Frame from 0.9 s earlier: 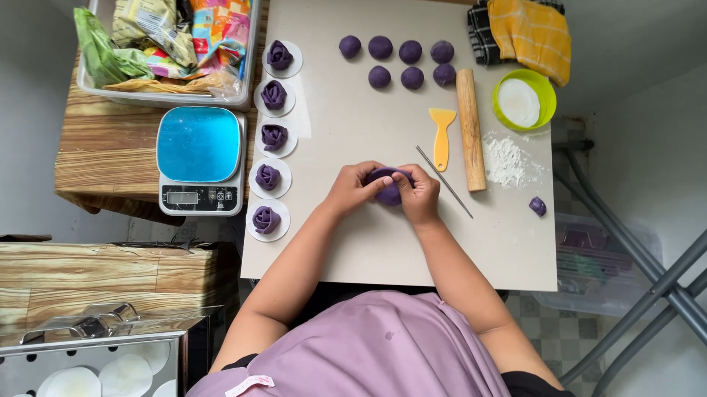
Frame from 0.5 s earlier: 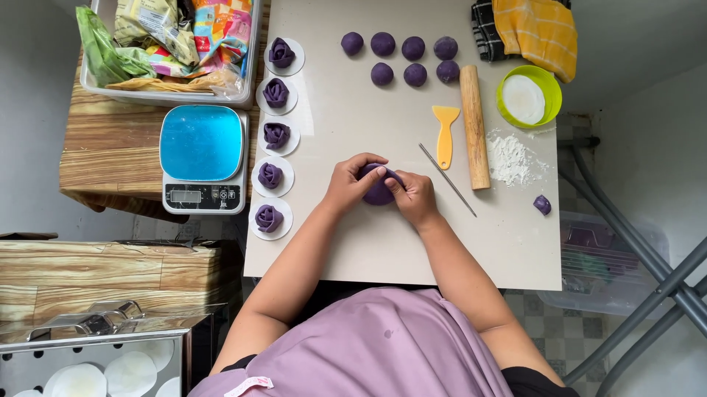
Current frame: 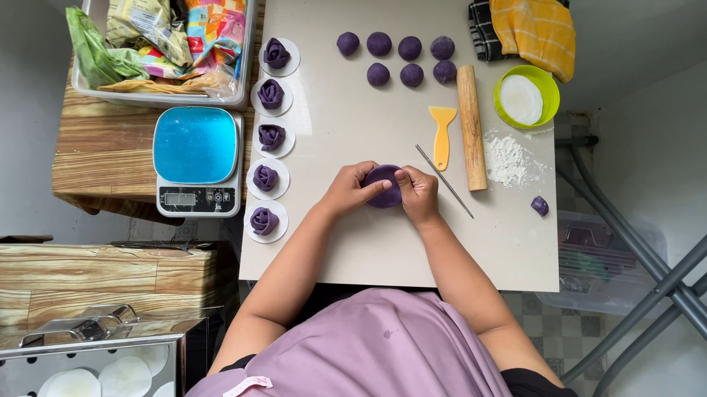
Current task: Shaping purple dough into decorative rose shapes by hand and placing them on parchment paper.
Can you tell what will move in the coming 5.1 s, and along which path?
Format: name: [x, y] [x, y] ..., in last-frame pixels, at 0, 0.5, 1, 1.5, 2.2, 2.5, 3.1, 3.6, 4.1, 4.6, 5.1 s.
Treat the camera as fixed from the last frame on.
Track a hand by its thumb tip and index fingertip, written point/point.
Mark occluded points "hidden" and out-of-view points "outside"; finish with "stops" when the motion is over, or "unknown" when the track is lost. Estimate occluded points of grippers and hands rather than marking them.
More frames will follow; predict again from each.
flattened purple dough disc: [384, 186] [389, 183] [387, 184] [390, 185] [385, 191] [385, 189] [382, 191] [383, 195] [382, 184] [377, 201] [374, 202]
left hand: [388, 182]/[383, 183] [387, 182]/[383, 182] [382, 174]/[382, 178] [383, 180]/[381, 183] [385, 187]/[379, 186] [383, 180]/[381, 184] [383, 178]/[383, 183] [386, 188]/[380, 190] [380, 171]/[377, 182] [382, 171]/[366, 190] [372, 166]/[359, 186]
right hand: [400, 168]/[400, 189] [400, 165]/[400, 185] [397, 173]/[400, 189] [399, 169]/[404, 191] [390, 178]/[390, 187] [392, 171]/[393, 188] [384, 173]/[384, 178] [388, 175]/[388, 185] [383, 173]/[384, 178] [372, 194]/[387, 204] [373, 199]/[390, 208]

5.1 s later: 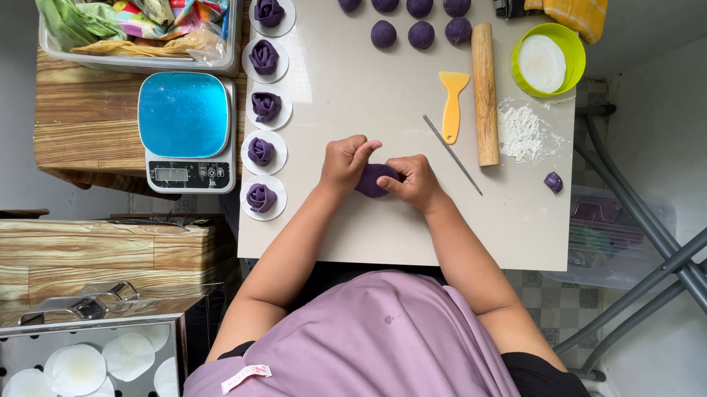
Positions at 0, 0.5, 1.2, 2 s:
flattened purple dough disc: [377, 180] [376, 178] [385, 167] [391, 159]
left hand: [375, 141]/[361, 163] [378, 142]/[359, 164] [384, 149]/[381, 160] [380, 146]/[382, 151]
right hand: [376, 177]/[394, 186] [380, 182]/[394, 186] [388, 160]/[402, 179] [395, 151]/[398, 165]

